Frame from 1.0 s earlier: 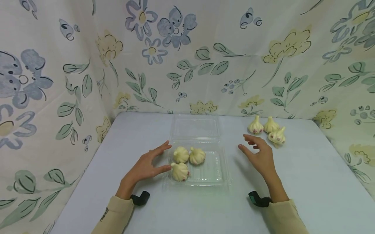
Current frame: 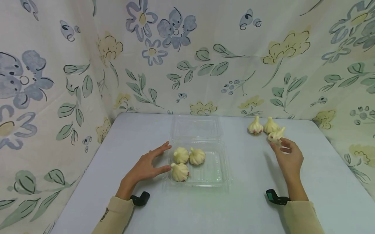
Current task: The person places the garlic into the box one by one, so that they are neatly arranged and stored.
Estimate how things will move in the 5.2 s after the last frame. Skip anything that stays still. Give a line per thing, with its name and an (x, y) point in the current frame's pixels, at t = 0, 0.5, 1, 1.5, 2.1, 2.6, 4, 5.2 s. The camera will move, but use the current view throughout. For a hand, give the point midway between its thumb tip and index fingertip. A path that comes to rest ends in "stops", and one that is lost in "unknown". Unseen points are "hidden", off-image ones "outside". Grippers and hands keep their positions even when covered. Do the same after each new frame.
white garlic bulb: (276, 137) (276, 137) (276, 137) (278, 136) (278, 136) (279, 137) (262, 136) (239, 137)
right hand: (278, 141) (284, 142) (284, 138) (281, 136) (281, 136) (282, 136) (265, 136) (239, 139)

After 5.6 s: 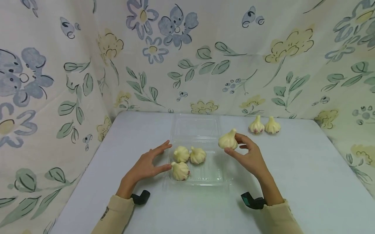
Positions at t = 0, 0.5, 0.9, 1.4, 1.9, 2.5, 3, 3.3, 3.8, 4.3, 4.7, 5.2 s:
white garlic bulb: (228, 141) (214, 150) (205, 161) (200, 168) (199, 169) stops
right hand: (229, 143) (214, 152) (205, 164) (199, 171) (199, 172) (196, 172) (196, 172) (196, 172) (198, 169) (204, 160) (216, 149) (233, 141)

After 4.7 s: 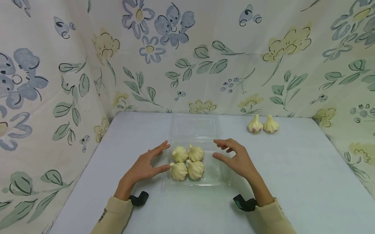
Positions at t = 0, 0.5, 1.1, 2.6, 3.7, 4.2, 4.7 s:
right hand: (214, 149) (231, 141) (246, 137) (257, 126) (258, 125) (257, 127) (255, 132)

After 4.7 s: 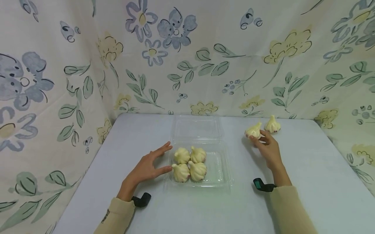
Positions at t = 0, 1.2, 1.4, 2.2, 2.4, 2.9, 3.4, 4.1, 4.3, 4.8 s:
white garlic bulb: (254, 131) (250, 132) (247, 133) (226, 142) (221, 145) (214, 151) (214, 155) stops
right hand: (256, 133) (252, 135) (248, 135) (227, 144) (223, 147) (216, 153) (214, 157) stops

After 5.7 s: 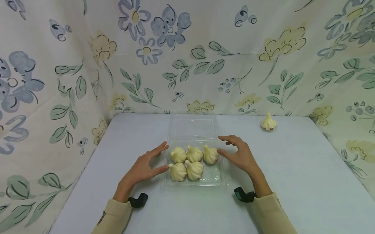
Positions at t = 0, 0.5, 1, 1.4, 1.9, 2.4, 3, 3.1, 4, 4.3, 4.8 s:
right hand: (218, 145) (235, 140) (256, 135) (267, 131) (271, 127) (271, 124) (271, 123) (271, 123) (268, 124) (267, 125) (266, 128)

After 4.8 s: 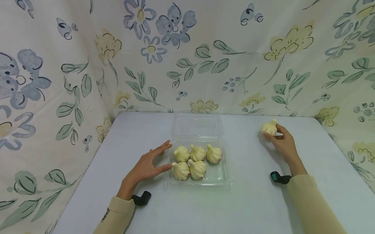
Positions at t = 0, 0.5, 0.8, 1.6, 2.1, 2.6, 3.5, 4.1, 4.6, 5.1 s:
white garlic bulb: (270, 129) (263, 130) (257, 132) (238, 138) (226, 146) (220, 158) (216, 168) (213, 171) stops
right hand: (270, 128) (264, 131) (258, 133) (239, 139) (227, 147) (221, 160) (214, 169) (212, 172) (213, 171) (224, 144)

